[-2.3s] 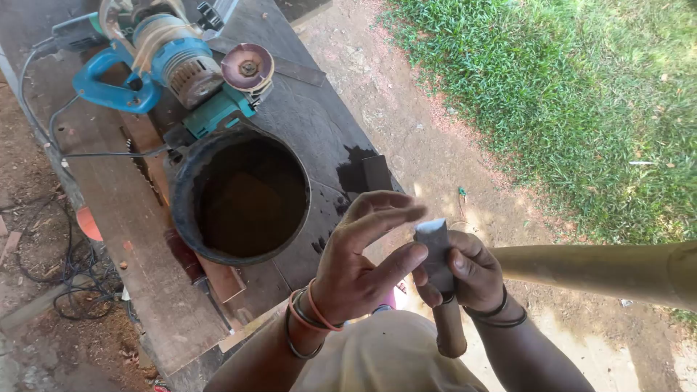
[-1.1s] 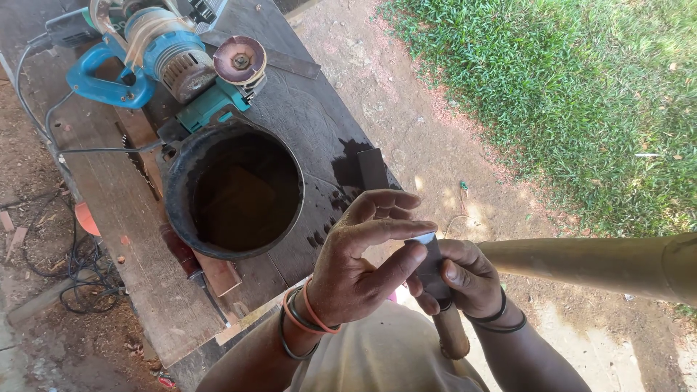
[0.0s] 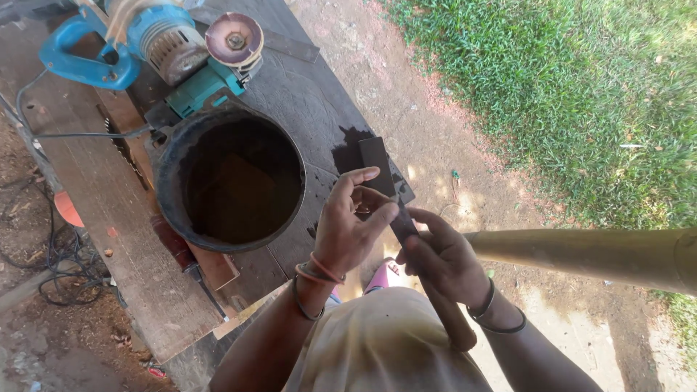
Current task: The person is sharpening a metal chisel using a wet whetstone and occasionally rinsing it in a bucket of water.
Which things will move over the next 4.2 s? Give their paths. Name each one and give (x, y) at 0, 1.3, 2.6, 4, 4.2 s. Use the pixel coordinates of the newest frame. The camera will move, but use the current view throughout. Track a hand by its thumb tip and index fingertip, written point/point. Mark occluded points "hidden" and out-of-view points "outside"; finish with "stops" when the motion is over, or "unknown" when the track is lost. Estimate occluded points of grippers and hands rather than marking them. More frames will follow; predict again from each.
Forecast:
metal chisel with wooden handle: (429, 272) (444, 262) (424, 210) (428, 237) (427, 233)
left hand: (392, 207)/(378, 172) (398, 249)/(409, 216) (383, 206)/(393, 171) (385, 236)/(398, 205) (384, 231)/(397, 200)
right hand: (414, 243)/(405, 219) (410, 233)/(409, 205) (391, 188)/(393, 165) (408, 214)/(402, 193) (408, 208)/(400, 188)

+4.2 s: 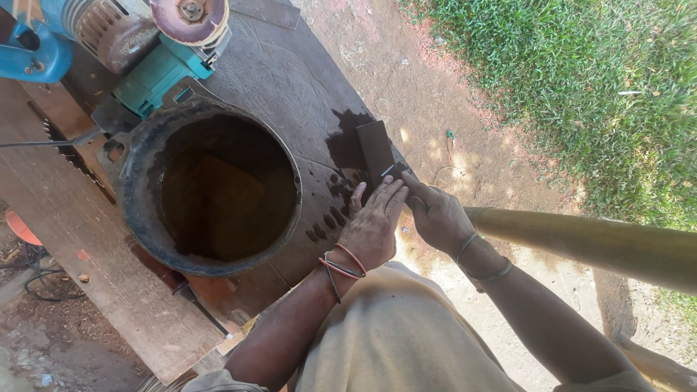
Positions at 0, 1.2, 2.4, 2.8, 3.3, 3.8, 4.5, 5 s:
metal chisel with wooden handle: (435, 225) (461, 282) (469, 303) (476, 308) (471, 290) (470, 278) (461, 260) (455, 244)
left hand: (387, 224)/(401, 188) (379, 248)/(397, 220) (411, 281)/(410, 264) (440, 307)/(444, 285) (435, 291)/(421, 251) (419, 269)/(429, 228) (409, 250)/(420, 208) (404, 236)/(414, 193)
right hand: (413, 198)/(405, 174) (420, 269)/(444, 234) (426, 298)/(452, 278) (429, 299)/(458, 273) (430, 282)/(452, 247) (433, 232)/(432, 211) (422, 220)/(421, 201) (417, 203)/(417, 186)

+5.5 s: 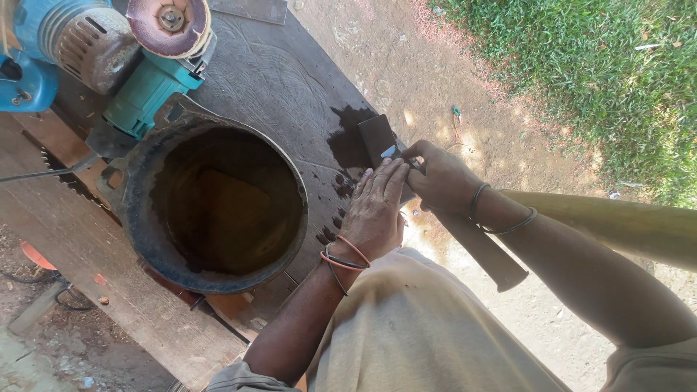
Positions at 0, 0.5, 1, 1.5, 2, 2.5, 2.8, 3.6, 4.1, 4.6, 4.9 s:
metal chisel with wooden handle: (449, 216) (459, 233) (458, 231) (445, 202) (456, 201) (451, 236) (448, 231) (433, 192) (461, 197) (518, 314) (519, 309)
left hand: (398, 213)/(403, 165) (399, 225)/(409, 183) (401, 225)/(410, 183) (391, 197)/(398, 152) (391, 229)/(397, 192) (411, 247)/(420, 209) (404, 240)/(412, 199) (385, 200)/(397, 159) (405, 223)/(394, 178) (440, 312)/(454, 272) (445, 306)/(453, 271)
right hand: (405, 172)/(406, 158) (416, 193)/(415, 176) (414, 191)/(414, 175) (403, 160)/(404, 148) (429, 169)/(428, 140) (424, 215)/(418, 187) (420, 207)/(413, 183) (408, 168)/(397, 145) (420, 183)/(435, 135) (457, 299)/(495, 273) (459, 304)/(492, 274)

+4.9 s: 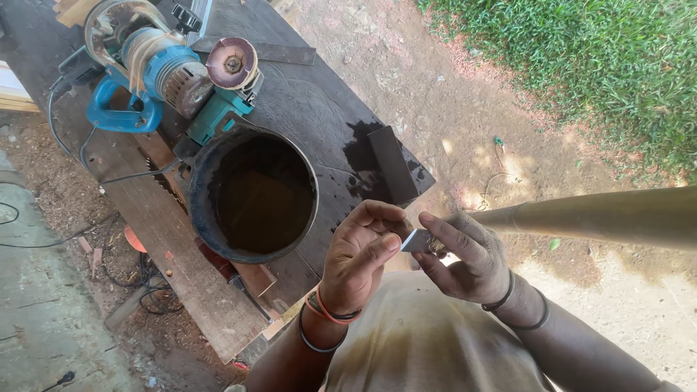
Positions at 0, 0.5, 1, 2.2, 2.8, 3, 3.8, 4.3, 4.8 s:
metal chisel with wooden handle: (455, 246) (456, 246) (453, 245) (453, 247) (449, 245) (445, 245) (477, 250) (471, 246) (469, 255)
left hand: (391, 239)/(400, 215) (391, 239)/(398, 216) (392, 236)/(396, 215) (396, 247)/(392, 219) (399, 241)/(396, 228) (392, 240)/(388, 228) (352, 230)/(349, 207) (261, 226)/(248, 218) (396, 219)/(397, 197)
right hand: (417, 252)/(425, 212) (417, 254)/(423, 214) (416, 257)/(420, 218) (419, 254)/(419, 213) (416, 246)/(423, 206) (411, 247)/(417, 206) (441, 215)/(442, 193) (425, 226)/(422, 188) (426, 230)/(423, 204)

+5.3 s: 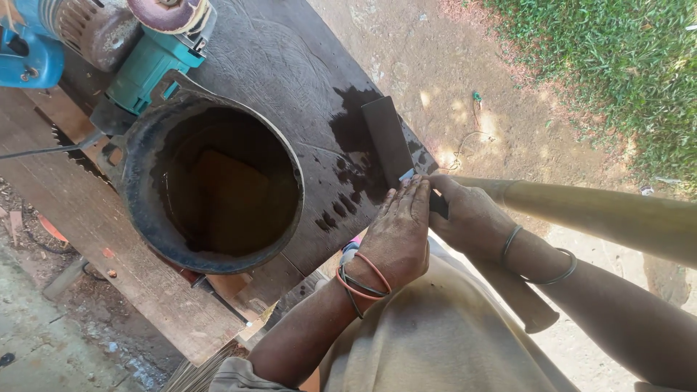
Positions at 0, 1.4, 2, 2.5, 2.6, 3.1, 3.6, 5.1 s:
metal chisel with wooden handle: (473, 246) (479, 248) (464, 218) (454, 198) (450, 192) (449, 162) (464, 221) (455, 160)
left hand: (418, 234)/(419, 180) (419, 236)/(423, 185) (409, 211)/(409, 158) (399, 186)/(402, 136) (397, 181)/(398, 131) (390, 191)/(392, 142) (420, 234)/(429, 190) (385, 161)/(371, 118)
right hand: (421, 211)/(425, 185) (429, 211)/(429, 185) (413, 185)/(416, 161) (402, 167)/(406, 143) (400, 161)/(405, 138) (424, 126)/(416, 109) (438, 203)/(433, 180) (416, 146)/(430, 100)

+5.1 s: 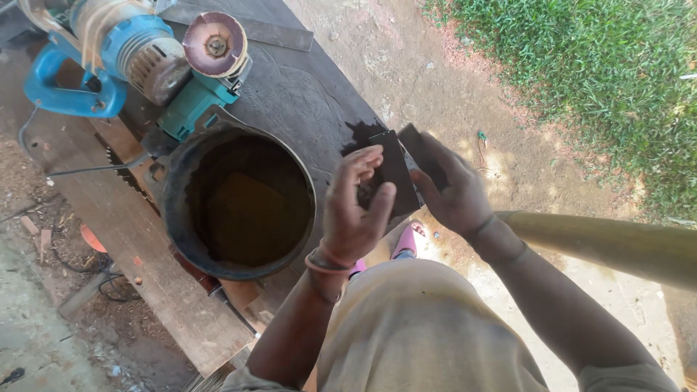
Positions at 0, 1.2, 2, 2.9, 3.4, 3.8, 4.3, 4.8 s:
metal chisel with wooden handle: (449, 185) (475, 299) (477, 301) (473, 293) (492, 281) (485, 288) (480, 275) (473, 251)
left hand: (388, 184)/(376, 149) (405, 287)/(411, 256) (416, 301)/(412, 273) (422, 288)/(418, 272) (428, 277)/(428, 247) (431, 273)/(438, 231) (428, 263)/(437, 219) (421, 242)/(427, 198)
right hand: (415, 174)/(426, 136) (435, 299)/(454, 273) (436, 297)/(452, 274) (437, 286)/(457, 260) (460, 238)/(455, 219) (438, 242)/(439, 225) (436, 229)/(438, 216) (428, 208)/(431, 197)

